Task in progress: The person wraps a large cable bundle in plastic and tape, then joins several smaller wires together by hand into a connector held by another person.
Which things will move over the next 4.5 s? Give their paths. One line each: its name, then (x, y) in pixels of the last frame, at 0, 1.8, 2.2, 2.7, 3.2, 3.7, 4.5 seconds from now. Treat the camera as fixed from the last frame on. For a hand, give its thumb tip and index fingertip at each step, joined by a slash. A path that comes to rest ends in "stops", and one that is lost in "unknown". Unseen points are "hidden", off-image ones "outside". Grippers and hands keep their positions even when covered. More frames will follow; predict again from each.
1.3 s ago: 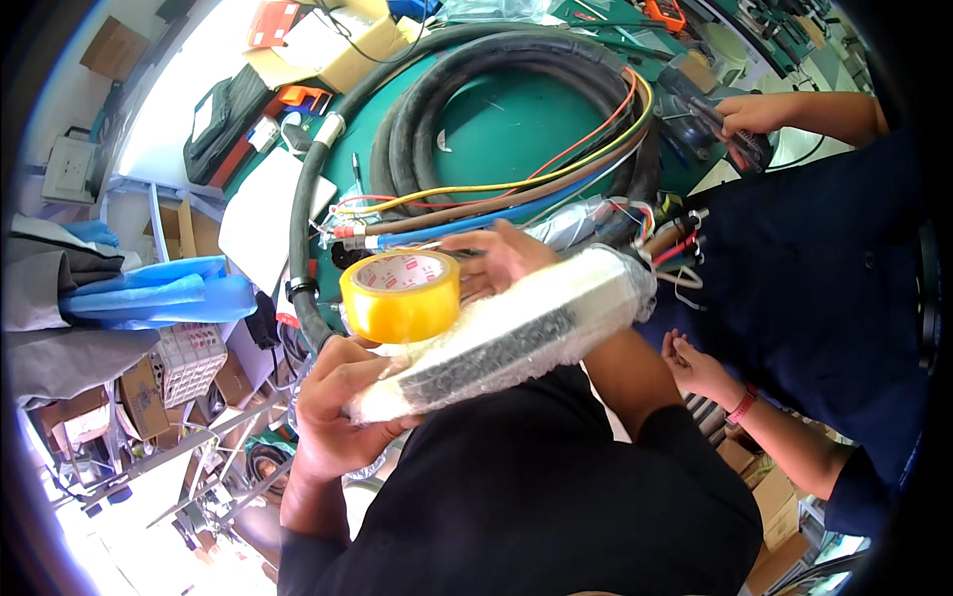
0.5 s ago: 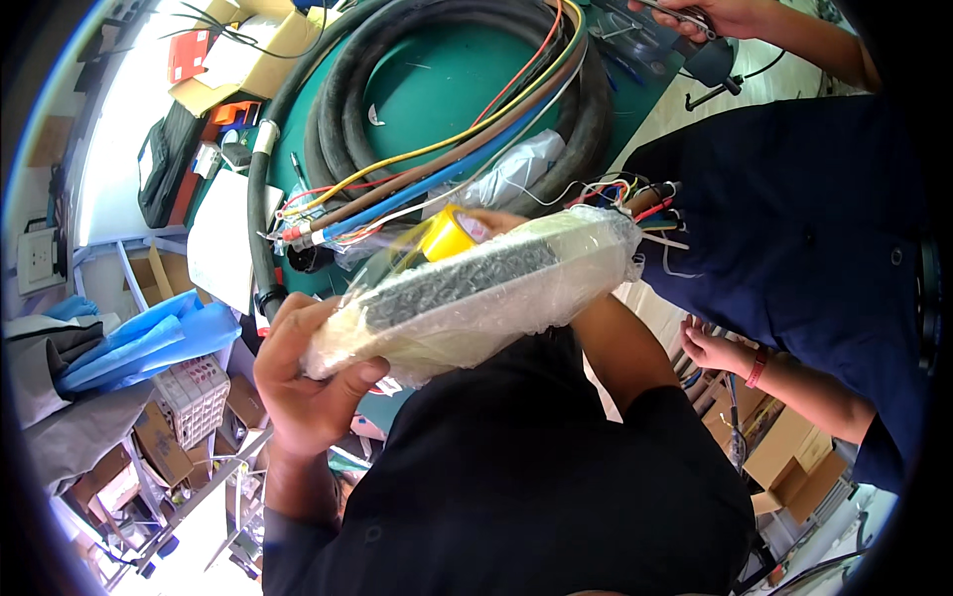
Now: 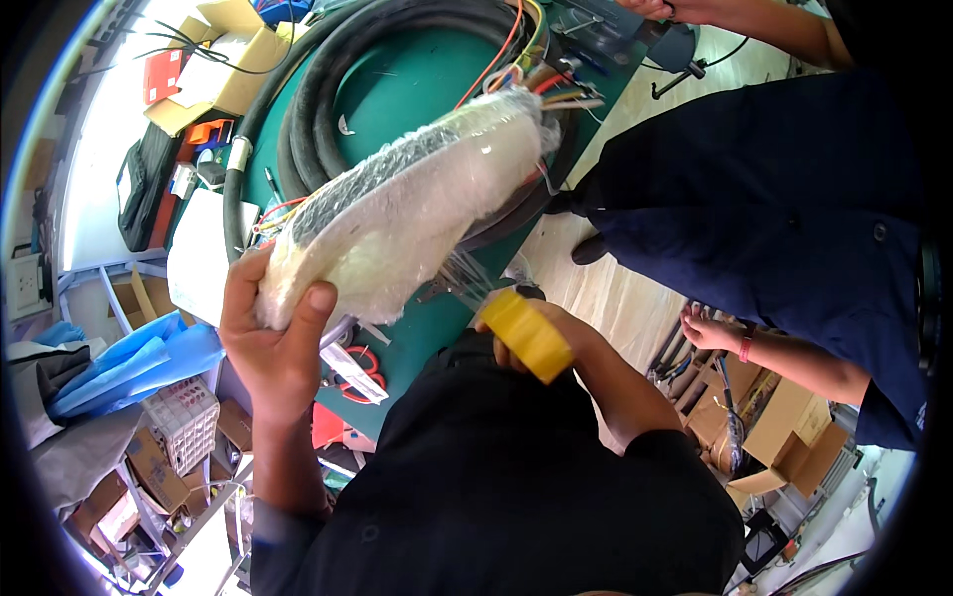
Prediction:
yellow packing tape roll: (526, 335) (444, 228) (415, 216) (384, 214) (380, 242) (425, 206) (541, 248)
plastic-wrapped cable plug with protruding wires: (399, 212) (484, 287) (465, 284) (455, 263) (454, 288) (438, 256) (454, 242)
left hand: (327, 282)/(290, 252) (472, 315)/(449, 302) (455, 317)/(448, 250) (413, 338)/(403, 273) (408, 371)/(405, 303) (372, 338)/(361, 262) (424, 285)/(411, 225)
right hand: (506, 316)/(483, 315) (435, 248)/(435, 245) (388, 208)/(411, 203) (496, 218)/(462, 225) (409, 208)/(361, 189) (459, 225)/(427, 209) (585, 234)/(522, 262)

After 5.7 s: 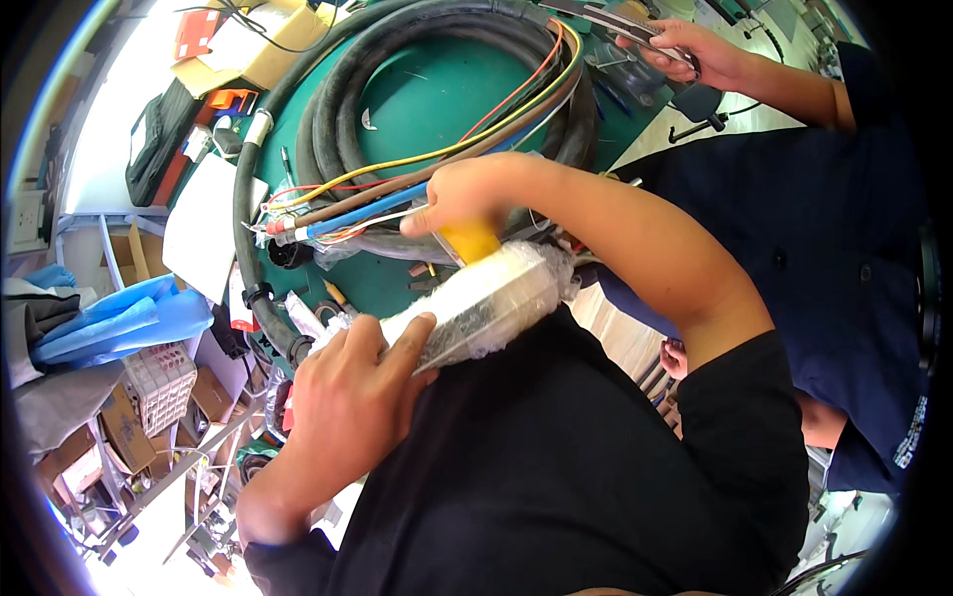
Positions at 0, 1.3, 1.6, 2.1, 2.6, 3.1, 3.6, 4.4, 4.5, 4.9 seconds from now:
yellow packing tape roll: (471, 238) (423, 218) (517, 341) (509, 328) (559, 351) (550, 348) (584, 388) (553, 367) (552, 368) (561, 360)
plastic-wrapped cable plug with protruding wires: (462, 313) (457, 285) (473, 255) (475, 260) (472, 264) (446, 276) (440, 262) (425, 318) (427, 319) (446, 286)
left hand: (420, 379)/(423, 319) (366, 360)/(363, 292) (403, 302)/(396, 242) (505, 233)/(482, 207) (499, 213)/(504, 211) (491, 209)/(502, 223) (481, 178)/(493, 196) (407, 197)/(498, 278) (413, 194)/(508, 286) (454, 184)/(526, 261)
right hand: (413, 228)/(452, 217) (454, 235)/(420, 223) (519, 325)/(498, 285) (515, 305)/(493, 276) (572, 335)/(552, 315) (568, 340)/(553, 315) (599, 378)/(588, 354) (572, 364)/(565, 349) (571, 365)/(564, 349) (579, 358)/(572, 344)

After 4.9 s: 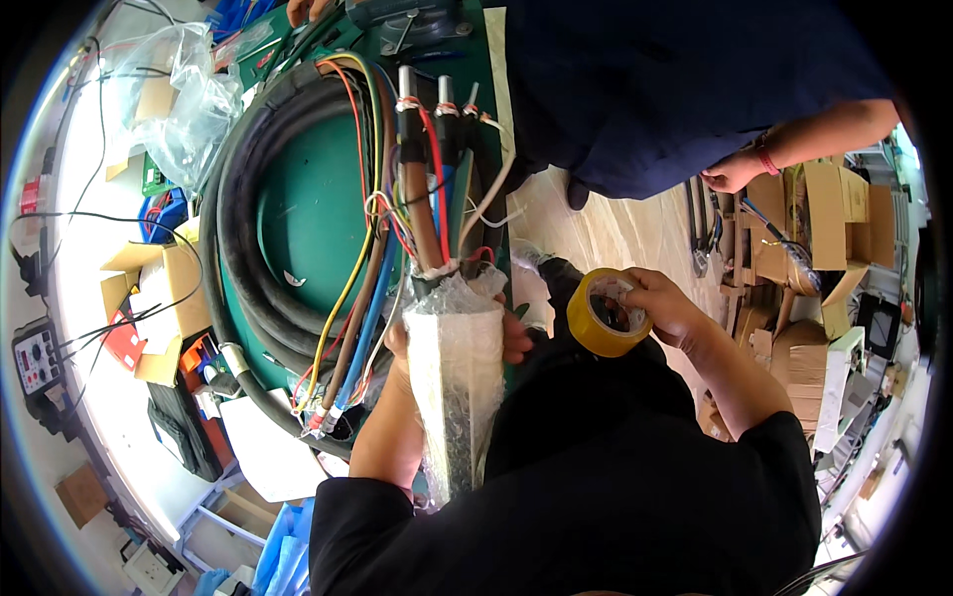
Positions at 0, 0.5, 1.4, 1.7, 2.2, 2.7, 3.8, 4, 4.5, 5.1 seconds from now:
yellow packing tape roll: (609, 311) (590, 304) (544, 312) (581, 369) (518, 419) (503, 406) (215, 419) (224, 436) (215, 471) hidden
plastic-wrapped cable plug with protruding wires: (454, 390) (417, 289) (422, 277) (422, 277) (422, 277) (422, 277) (422, 277) (422, 277) (446, 259) (456, 305)
left hand: (380, 309)/(501, 285) (335, 201)/(366, 194) (437, 364)/(371, 354) (531, 419)/(521, 303) (476, 467)/(405, 404) (442, 353)/(384, 336) (212, 417)/(222, 415) (217, 426)/(227, 438) (263, 347)/(266, 328) (432, 219)/(411, 204)
right hand: (622, 299)/(607, 288) (600, 283)/(581, 267) (538, 283)/(509, 273) (566, 334)/(533, 323) (513, 366)/(496, 364) (510, 346)/(497, 341) (523, 253)/(504, 212) (505, 250)/(488, 209) (490, 257)/(493, 248) (511, 319)/(518, 299)

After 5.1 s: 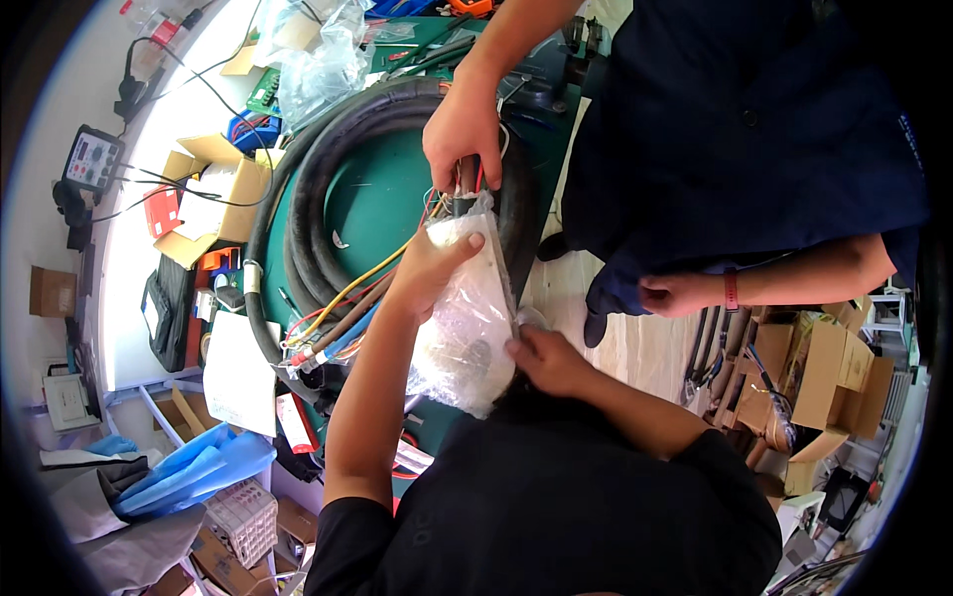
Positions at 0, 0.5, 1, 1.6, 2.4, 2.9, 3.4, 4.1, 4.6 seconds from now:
plastic-wrapped cable plug with protruding wires: (465, 313) (489, 325) (495, 320) (498, 313) (501, 299) (498, 305) (493, 322) (497, 327) (518, 331)
left hand: (479, 234)/(466, 220) (524, 268)/(475, 214) (506, 241)/(502, 234) (506, 245)/(505, 238) (520, 234)/(495, 239) (514, 230)/(500, 238) (513, 229)/(507, 230) (509, 237)/(504, 233) (518, 265)/(518, 256)
right hand: (503, 340)/(514, 332) (533, 232)/(526, 216) (549, 245)/(546, 237) (550, 248)/(546, 237) (618, 216)/(606, 218) (617, 242)/(599, 241) (562, 281)/(526, 297) (516, 298)/(488, 318) (514, 332)/(489, 343)

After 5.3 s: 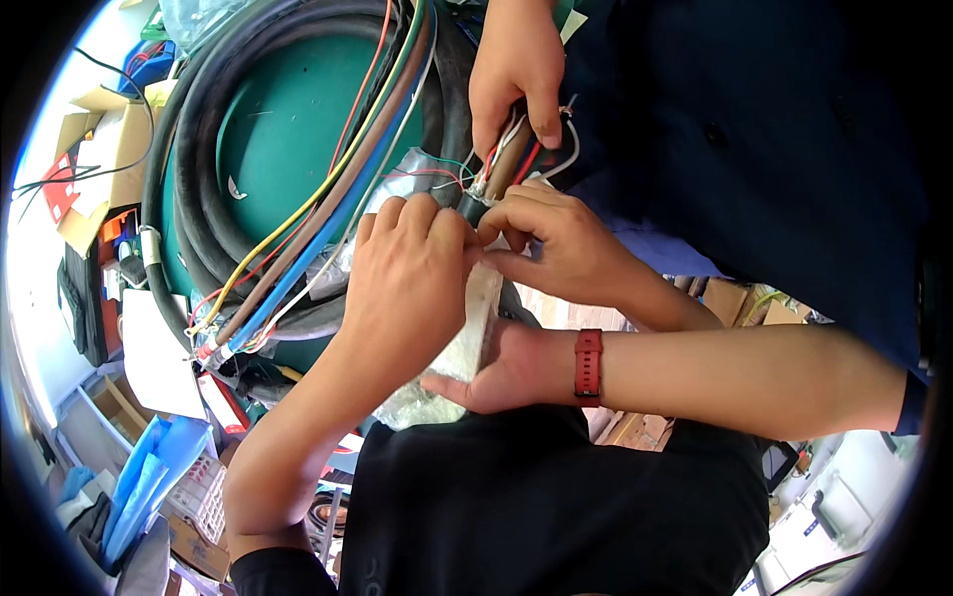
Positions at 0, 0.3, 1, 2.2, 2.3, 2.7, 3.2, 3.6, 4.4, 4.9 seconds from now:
plastic-wrapped cable plug with protruding wires: (459, 335) (450, 317) (431, 345) (291, 466) (295, 471) (298, 499) (292, 482) (281, 491) (286, 489) (276, 439)
left hand: (463, 256)/(461, 238) (498, 300)/(440, 202) (460, 316)/(438, 217) (276, 463)/(251, 441) (280, 476)/(256, 453) (297, 510)/(282, 521) (281, 498)/(254, 482) (309, 528)/(291, 513) (296, 477)/(277, 452) (321, 515)/(308, 519)
right hand: (429, 332)/(406, 344) (435, 316)/(410, 327) (468, 280)/(407, 298) (280, 477)/(259, 393) (284, 484)/(260, 396) (305, 517)/(264, 415) (292, 506)/(263, 401) (298, 520)/(261, 413) (308, 518)/(275, 413) (291, 477)/(265, 372)

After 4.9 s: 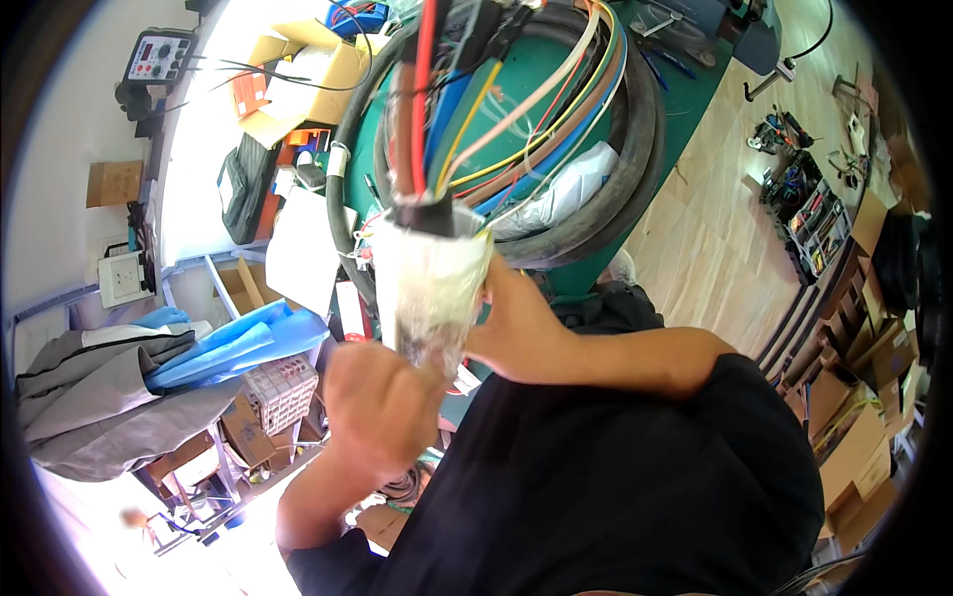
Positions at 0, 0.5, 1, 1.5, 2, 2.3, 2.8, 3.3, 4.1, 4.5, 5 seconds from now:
plastic-wrapped cable plug with protruding wires: (429, 305) (448, 316) (510, 283) (505, 296) (510, 246) (523, 239) (527, 246) (535, 252) (539, 249) (558, 235) (563, 250)
left hand: (438, 374)/(431, 363) (462, 368)/(402, 251) (534, 321)/(488, 220) (567, 276)/(502, 193) (540, 270)/(472, 178) (544, 274)/(480, 177) (544, 284)/(481, 189) (544, 286)/(494, 190) (557, 282)/(503, 190) (576, 258)/(526, 181) (602, 240)/(546, 168)
right hand: (425, 340)/(444, 253) (491, 359)/(464, 288) (599, 254)/(573, 230) (603, 200)/(595, 194) (594, 192)/(577, 180) (580, 192)/(573, 169) (585, 204)/(573, 186) (590, 204)/(578, 191) (617, 160)/(614, 146) (675, 151)/(677, 156) (660, 246)/(695, 226)

